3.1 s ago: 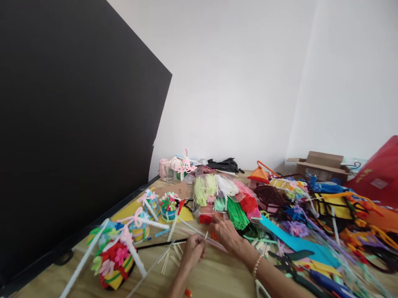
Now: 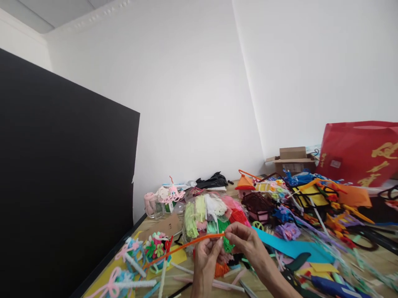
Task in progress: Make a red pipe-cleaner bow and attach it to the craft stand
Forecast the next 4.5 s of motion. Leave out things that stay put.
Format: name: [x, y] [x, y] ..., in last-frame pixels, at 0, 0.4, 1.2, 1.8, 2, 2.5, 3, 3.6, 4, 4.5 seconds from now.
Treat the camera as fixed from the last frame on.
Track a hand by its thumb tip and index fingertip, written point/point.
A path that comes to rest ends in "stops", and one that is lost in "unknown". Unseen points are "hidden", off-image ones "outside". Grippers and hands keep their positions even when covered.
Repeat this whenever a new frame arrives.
orange pipe cleaner: [185, 245] [178, 252] [186, 222] [182, 230] [190, 219] [192, 219] [222, 239] [220, 239] [222, 237] [224, 239]
left hand: [224, 240]/[224, 244] [219, 240]/[219, 249] [218, 241]/[221, 255] [214, 245]/[215, 240] [216, 247]/[218, 235] [220, 239]/[226, 231] [221, 240]/[226, 237] [216, 244]/[221, 229] [218, 248]/[223, 231] [220, 248]/[226, 232]
right hand: [225, 234]/[226, 238] [220, 238]/[221, 246] [216, 246]/[216, 255] [217, 240]/[219, 251] [219, 238]/[222, 249] [223, 236]/[223, 244] [223, 239]/[226, 242] [222, 241]/[221, 251] [222, 239]/[226, 247] [224, 241]/[227, 248]

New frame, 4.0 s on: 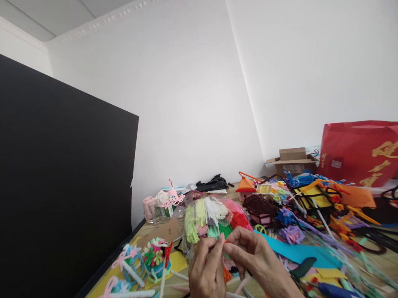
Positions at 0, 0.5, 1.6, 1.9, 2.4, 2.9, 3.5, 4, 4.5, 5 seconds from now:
orange pipe cleaner: [224, 243] [225, 245] [224, 249] [225, 251] [227, 250] [228, 251] [228, 249] [224, 249] [225, 253] [230, 255]
small wooden stick: hidden hidden [223, 253] [224, 254] [226, 253] [222, 257] [218, 262] hidden hidden hidden
left hand: [219, 254]/[225, 236] [221, 255]/[227, 236] [227, 252]/[227, 261] [226, 254]/[226, 263] [230, 256]/[229, 262] [232, 255]/[232, 261] [227, 254]/[233, 260] [220, 261]/[228, 251] [219, 263]/[228, 254] [225, 263]/[233, 256]
right hand: [224, 244]/[228, 253] [226, 246]/[229, 254] [227, 257]/[224, 263] [229, 251]/[229, 265] [230, 254]/[233, 270] [231, 254]/[236, 269] [232, 255]/[238, 270] [226, 256]/[234, 276] [225, 257]/[232, 276] [229, 253]/[241, 272]

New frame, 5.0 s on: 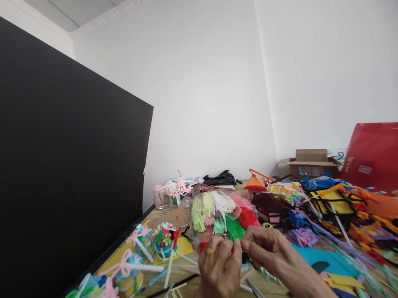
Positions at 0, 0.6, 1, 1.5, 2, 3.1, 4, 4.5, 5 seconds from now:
orange pipe cleaner: [241, 244] [249, 248] [248, 248] [245, 241] [245, 241] [242, 239] [236, 236] [236, 235] [276, 263]
left hand: [235, 251]/[244, 246] [241, 241]/[258, 270] [243, 246]/[249, 267] [245, 241]/[244, 244] [245, 247]/[247, 247] [236, 243]/[241, 248] [231, 242]/[239, 246] [232, 245]/[240, 241] [238, 243]/[254, 266]

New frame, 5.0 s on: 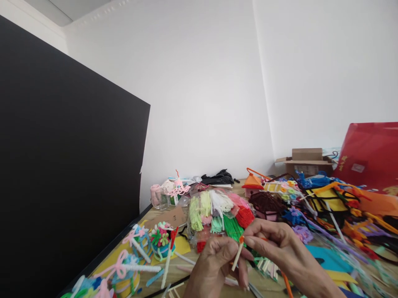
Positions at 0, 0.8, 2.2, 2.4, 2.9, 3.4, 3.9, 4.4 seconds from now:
orange pipe cleaner: [274, 261] [256, 246] [240, 238] [244, 237] [242, 235] [240, 234] stops
small wooden stick: [238, 255] [240, 256] hidden [242, 254] [240, 255] [239, 239] hidden hidden
left hand: [236, 241]/[252, 264] [243, 260]/[246, 269] [242, 243]/[249, 249] [243, 241]/[254, 262] [240, 238]/[250, 257] [242, 237]/[247, 253] [237, 237]/[237, 254] [233, 241]/[241, 253]
right hand: [247, 239]/[244, 252] [243, 249]/[244, 259] [241, 238]/[249, 254] [245, 237]/[250, 254] [245, 234]/[247, 250] [242, 234]/[245, 252] [241, 238]/[244, 254] [243, 241]/[246, 256]

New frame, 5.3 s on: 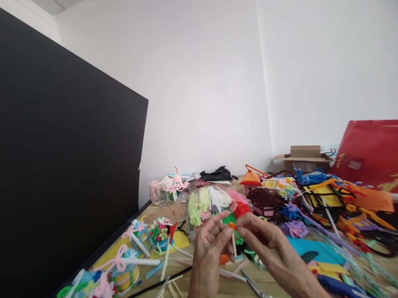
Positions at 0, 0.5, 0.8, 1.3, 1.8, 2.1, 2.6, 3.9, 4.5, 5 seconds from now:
orange pipe cleaner: [233, 226] [234, 230] [246, 233] [248, 234] [241, 241] [290, 265] [257, 261] [267, 256] [273, 248] [266, 249]
small wooden stick: [234, 243] [239, 245] [238, 240] [236, 233] [235, 226] [228, 219] [238, 226] [245, 223] [250, 220] [246, 221]
left hand: [233, 228]/[231, 218] [236, 234]/[235, 228] [236, 233]/[237, 231] [236, 236]/[237, 236] [230, 231]/[235, 235] [224, 225]/[224, 225] [229, 230]/[232, 231] [234, 230]/[235, 221] [238, 223]/[244, 227] [234, 223]/[238, 228]
right hand: [238, 229]/[240, 244] [239, 229]/[241, 243] [239, 237]/[240, 241] [239, 237]/[241, 244] [238, 236]/[233, 245] [236, 240]/[223, 233] [235, 230]/[230, 234] [238, 222]/[239, 235] [246, 222]/[245, 232] [239, 225]/[238, 231]

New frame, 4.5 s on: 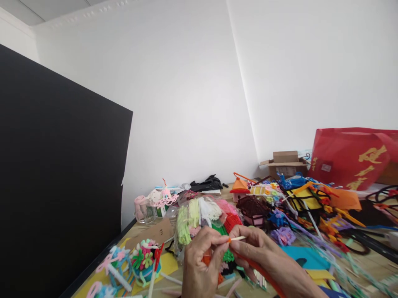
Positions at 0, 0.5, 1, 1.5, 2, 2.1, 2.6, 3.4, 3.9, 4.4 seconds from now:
orange pipe cleaner: [260, 270] [254, 271] [258, 269] [252, 273] [249, 269] [248, 271] [249, 273] [232, 255] [262, 263] [258, 272]
small wooden stick: [237, 238] [232, 240] [236, 239] [232, 241] [228, 234] [228, 232] [231, 234] [243, 247] [239, 228] [235, 238]
left hand: [225, 243]/[231, 247] [221, 243]/[225, 249] [222, 246]/[234, 239] [218, 250]/[226, 253] [216, 248]/[225, 250] [215, 248]/[224, 250] [217, 249]/[223, 250] [231, 254]/[230, 258] [223, 247]/[219, 232] [221, 254]/[231, 248]
right hand: [232, 243]/[232, 253] [226, 247]/[225, 253] [232, 245]/[235, 258] [227, 250]/[225, 253] [226, 245]/[226, 253] [226, 245]/[225, 250] [226, 247]/[226, 250] [233, 256]/[236, 263] [232, 237]/[235, 248] [230, 248]/[236, 263]

